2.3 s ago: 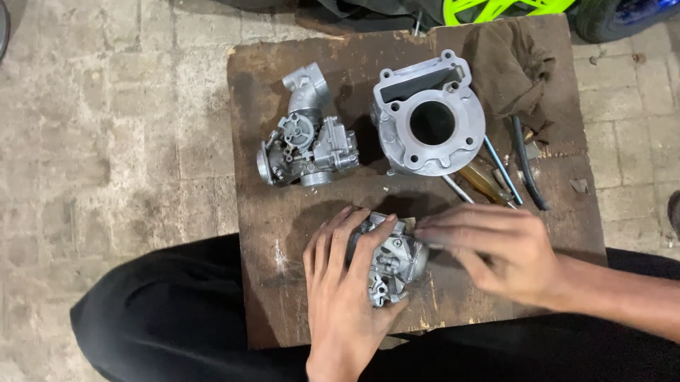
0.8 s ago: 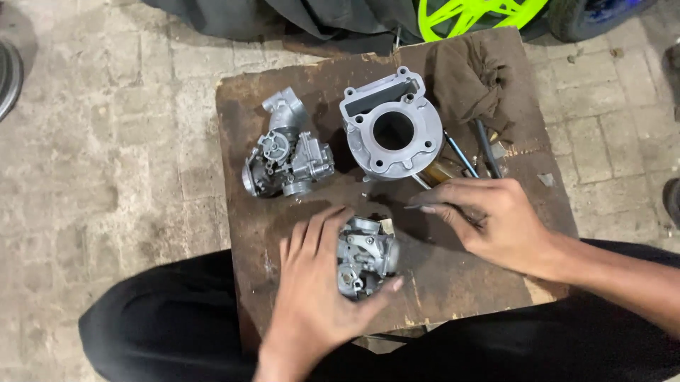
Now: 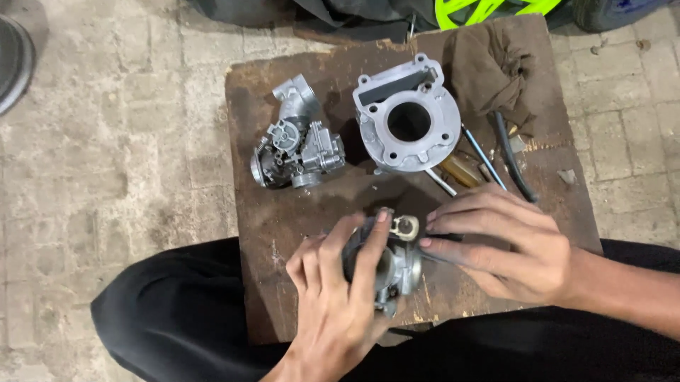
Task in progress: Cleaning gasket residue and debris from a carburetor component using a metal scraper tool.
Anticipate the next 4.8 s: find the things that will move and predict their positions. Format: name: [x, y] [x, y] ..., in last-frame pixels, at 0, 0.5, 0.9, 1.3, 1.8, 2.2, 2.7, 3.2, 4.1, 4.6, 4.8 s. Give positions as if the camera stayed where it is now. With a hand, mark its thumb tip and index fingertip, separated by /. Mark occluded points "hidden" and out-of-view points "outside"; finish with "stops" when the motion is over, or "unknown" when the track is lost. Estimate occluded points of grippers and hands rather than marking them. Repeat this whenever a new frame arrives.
folded gray sandpaper: [436, 244] [424, 272] [410, 302] [414, 322] [416, 287] [418, 319] [417, 269] [413, 302] [410, 263] [413, 272] [415, 274]
left hand: [409, 285]/[380, 219] [408, 274]/[384, 212] [411, 279]/[387, 214] [388, 285]/[387, 219] [405, 280]/[389, 222] [395, 286]/[385, 218] [410, 294]/[368, 218] [417, 299]/[367, 217] [409, 291]/[374, 224] [414, 286]/[379, 226] [419, 291]/[381, 226]
right hand: [438, 254]/[425, 242] [414, 280]/[413, 273] [440, 324]/[410, 301] [436, 344]/[409, 329] [424, 335]/[423, 323] [424, 334]/[415, 327] [410, 299]/[413, 299] [406, 319]/[405, 310] [417, 291]/[410, 272] [429, 307]/[419, 290] [445, 315]/[424, 296]

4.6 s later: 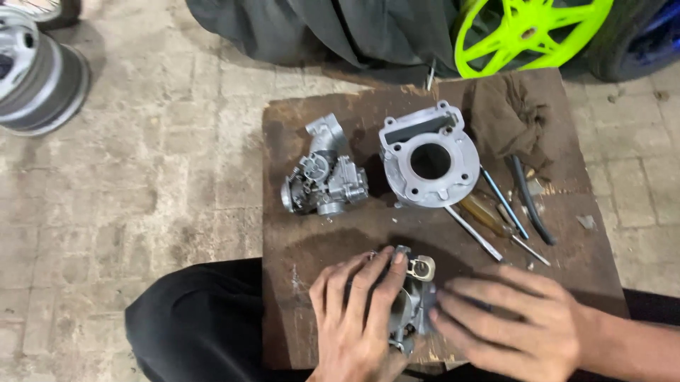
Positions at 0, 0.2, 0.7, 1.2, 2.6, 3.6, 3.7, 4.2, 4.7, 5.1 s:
folded gray sandpaper: [431, 305] [433, 307] [435, 295] [434, 300] [440, 327] [441, 316] [435, 355] [451, 307] hidden hidden
left hand: [432, 319]/[399, 258] [437, 324]/[402, 258] [440, 327]/[399, 257] [427, 316]/[400, 258] [431, 327]/[405, 263] [406, 319]/[408, 264] [410, 314]/[407, 263] [436, 329]/[396, 261] [434, 333]/[400, 259] [427, 338]/[400, 259]
right hand: [447, 341]/[437, 323] [463, 350]/[442, 330] [459, 345]/[434, 301] [435, 326]/[433, 318] [441, 357]/[435, 346] [441, 340]/[437, 337] outside/[422, 366] [468, 329]/[457, 313] [432, 352]/[418, 340] [455, 357]/[426, 329]

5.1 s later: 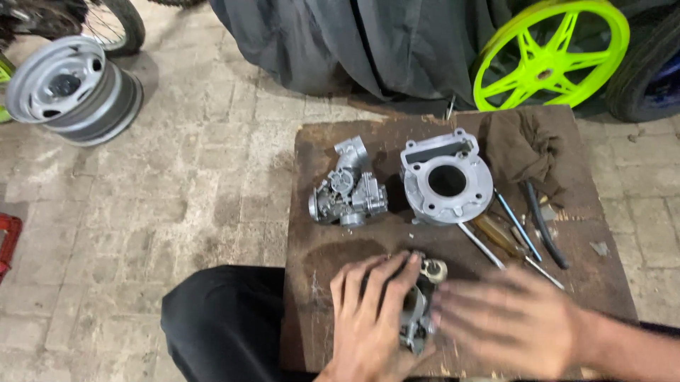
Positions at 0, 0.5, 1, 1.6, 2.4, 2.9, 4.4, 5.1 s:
carburetor with cream plastic fitting: [415, 303] [411, 301] [409, 303] [414, 306] [415, 306] [415, 304] [410, 301] [388, 293]
folded gray sandpaper: hidden hidden hidden hidden hidden hidden [464, 252] [430, 243]
left hand: [438, 340]/[415, 260] [432, 319]/[408, 256] [430, 321]/[410, 256] [431, 330]/[417, 260] [434, 326]/[419, 260] [428, 313]/[417, 259] [431, 327]/[408, 259] [420, 319]/[384, 247]
right hand: [462, 353]/[436, 327] [452, 302]/[431, 302] [436, 328]/[431, 326] [442, 359]/[432, 350] [445, 343]/[436, 335] [441, 354]/[438, 352] [488, 275]/[481, 262] [459, 272]/[444, 260]

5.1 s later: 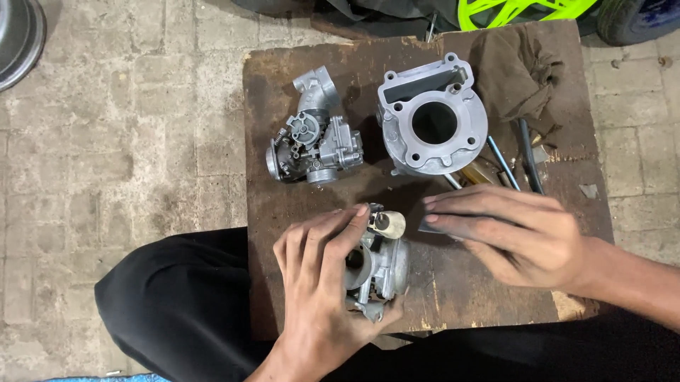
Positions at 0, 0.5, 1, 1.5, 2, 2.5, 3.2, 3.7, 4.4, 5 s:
carburetor with cream plastic fitting: [370, 265] [367, 270] [349, 265] [330, 254] [336, 269] [344, 266] [356, 266] [364, 272] [365, 271] [355, 267]
folded gray sandpaper: [431, 226] [447, 223] [465, 243] [441, 238] [447, 263] stops
metal-handled wire scraper brush: [454, 183] [454, 183] [454, 183] [454, 183] [454, 183] [458, 208] [492, 296] [451, 306] [483, 302] [468, 268]
left hand: [405, 289]/[363, 214] [413, 297]/[366, 223] [379, 303]/[346, 214] [365, 280]/[328, 202] [375, 296]/[349, 220] [384, 289]/[352, 219] [396, 280]/[361, 219] [402, 285]/[372, 227] [402, 286]/[369, 219] [394, 283]/[354, 221]
right hand: [453, 239]/[435, 226] [465, 238]/[440, 218] [459, 254]/[432, 232] [439, 249]/[422, 245] [446, 229]/[469, 211] [479, 227]/[481, 221] [454, 296]/[452, 278] [444, 313]/[492, 326] [445, 290]/[474, 302] [446, 275]/[478, 294]

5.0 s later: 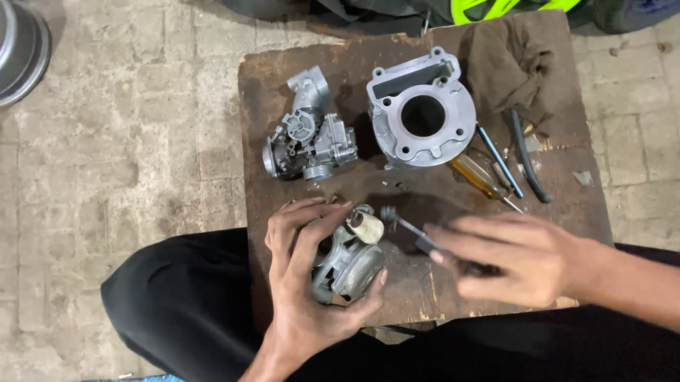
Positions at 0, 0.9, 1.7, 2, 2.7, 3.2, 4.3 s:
carburetor with cream plastic fitting: [346, 257] [336, 250] [339, 261] [340, 262] [359, 261] [361, 263] [345, 255]
metal-handled wire scraper brush: [438, 245] [446, 204] [424, 207] [439, 217] [425, 233] [439, 232] [392, 209]
left hand: [386, 272]/[344, 213] [373, 269]/[330, 199] [376, 285]/[351, 217] [380, 286]/[352, 218] [394, 279]/[368, 218] [395, 286]/[376, 221] [380, 282]/[346, 216]
right hand: [438, 265]/[469, 282] [456, 221]/[434, 229] [449, 280]/[426, 249] [428, 236]/[440, 201] [452, 243]/[435, 241] [472, 220]/[443, 234] [419, 219]/[412, 216]

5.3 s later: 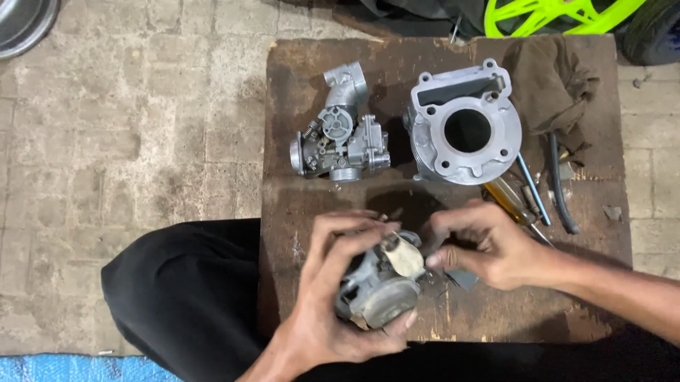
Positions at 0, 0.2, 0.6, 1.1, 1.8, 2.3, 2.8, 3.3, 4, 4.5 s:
carburetor with cream plastic fitting: [380, 278] [374, 270] [390, 278] [389, 265] [408, 288] [410, 294] [405, 290] [404, 289] [388, 283] [405, 288]
metal-handled wire scraper brush: [433, 250] [436, 259] [457, 268] [468, 263] [503, 220] [492, 223] [488, 224] [475, 257] [432, 269] [457, 272]
left hand: [414, 320]/[385, 231] [409, 303]/[378, 224] [424, 309]/[398, 236] [425, 300]/[396, 220] [446, 319]/[421, 243] [446, 326]/[425, 251] [440, 325]/[405, 237] [432, 327]/[401, 235] [422, 319]/[399, 237] [439, 322]/[423, 246]
right hand: [430, 262]/[426, 262] [458, 255]/[460, 276] [462, 265]/[433, 267] [486, 266]/[459, 267] [518, 234]/[511, 229] [495, 236]/[492, 211] [504, 238]/[494, 222] [493, 264]/[477, 259] [450, 270]/[435, 275] [478, 274]/[462, 267]

